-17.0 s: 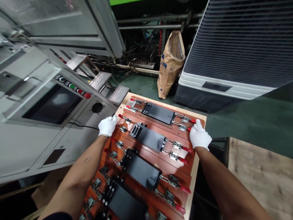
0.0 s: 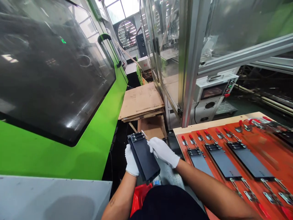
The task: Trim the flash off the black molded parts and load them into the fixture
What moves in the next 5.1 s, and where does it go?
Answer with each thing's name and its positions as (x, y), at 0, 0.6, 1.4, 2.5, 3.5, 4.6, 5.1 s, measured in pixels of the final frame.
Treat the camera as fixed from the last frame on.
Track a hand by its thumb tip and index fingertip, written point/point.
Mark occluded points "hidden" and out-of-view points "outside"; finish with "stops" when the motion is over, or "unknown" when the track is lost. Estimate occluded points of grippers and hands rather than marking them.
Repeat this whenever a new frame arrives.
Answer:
black molded plastic part: (144, 157) (144, 155) (146, 153) (147, 152) (151, 151) (149, 150) (149, 148)
thin metal trimming tool: (145, 136) (144, 138) (147, 136) (148, 132) (154, 130) (146, 138) (149, 133)
left hand: (130, 144)/(145, 142) (138, 145)/(143, 145) (142, 143)/(145, 143) (141, 141)/(146, 140) (144, 143)/(152, 142) (144, 141)/(147, 146) (147, 139)/(148, 139)
right hand: (151, 142)/(150, 147) (146, 144)/(145, 148) (147, 144)/(146, 148) (152, 141)/(153, 143) (155, 137)/(153, 142) (148, 143)/(148, 148) (149, 145)/(148, 151)

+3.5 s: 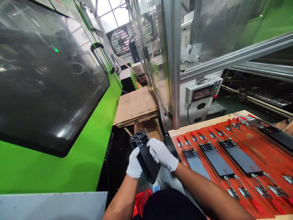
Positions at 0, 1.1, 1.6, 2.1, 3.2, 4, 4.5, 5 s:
black molded plastic part: (145, 156) (143, 155) (144, 153) (144, 155) (148, 157) (140, 156) (140, 152) (140, 152)
thin metal trimming tool: (147, 134) (139, 142) (143, 137) (145, 133) (147, 143) (150, 150) (149, 154) (148, 151)
left hand: (138, 148)/(146, 146) (138, 146)/(141, 151) (141, 143)/(142, 143) (138, 146)/(142, 144) (143, 148)/(146, 154) (135, 158)/(136, 148) (136, 154)/(138, 146) (138, 155)/(141, 144)
right hand: (148, 141)/(147, 146) (142, 148)/(142, 153) (143, 149)/(142, 156) (150, 144)/(148, 147) (146, 149)/(146, 155) (161, 154)/(153, 151) (156, 157)/(151, 163) (156, 156)/(150, 161)

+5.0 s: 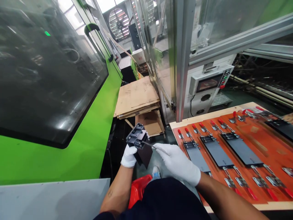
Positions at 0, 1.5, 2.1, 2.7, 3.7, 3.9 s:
black molded plastic part: (140, 145) (136, 162) (137, 162) (138, 159) stops
thin metal trimming tool: (148, 144) (147, 129) (145, 125) (149, 139) (144, 136) (142, 135)
left hand: (137, 148)/(141, 137) (135, 143)/(147, 151) (136, 142)/(148, 153) (135, 138)/(149, 148) (132, 136)/(147, 147) (134, 138)/(146, 149)
right hand: (156, 149)/(150, 154) (159, 125)/(155, 126) (158, 123)/(155, 125) (159, 134)/(157, 136) (151, 135)/(146, 137) (149, 134)/(146, 139)

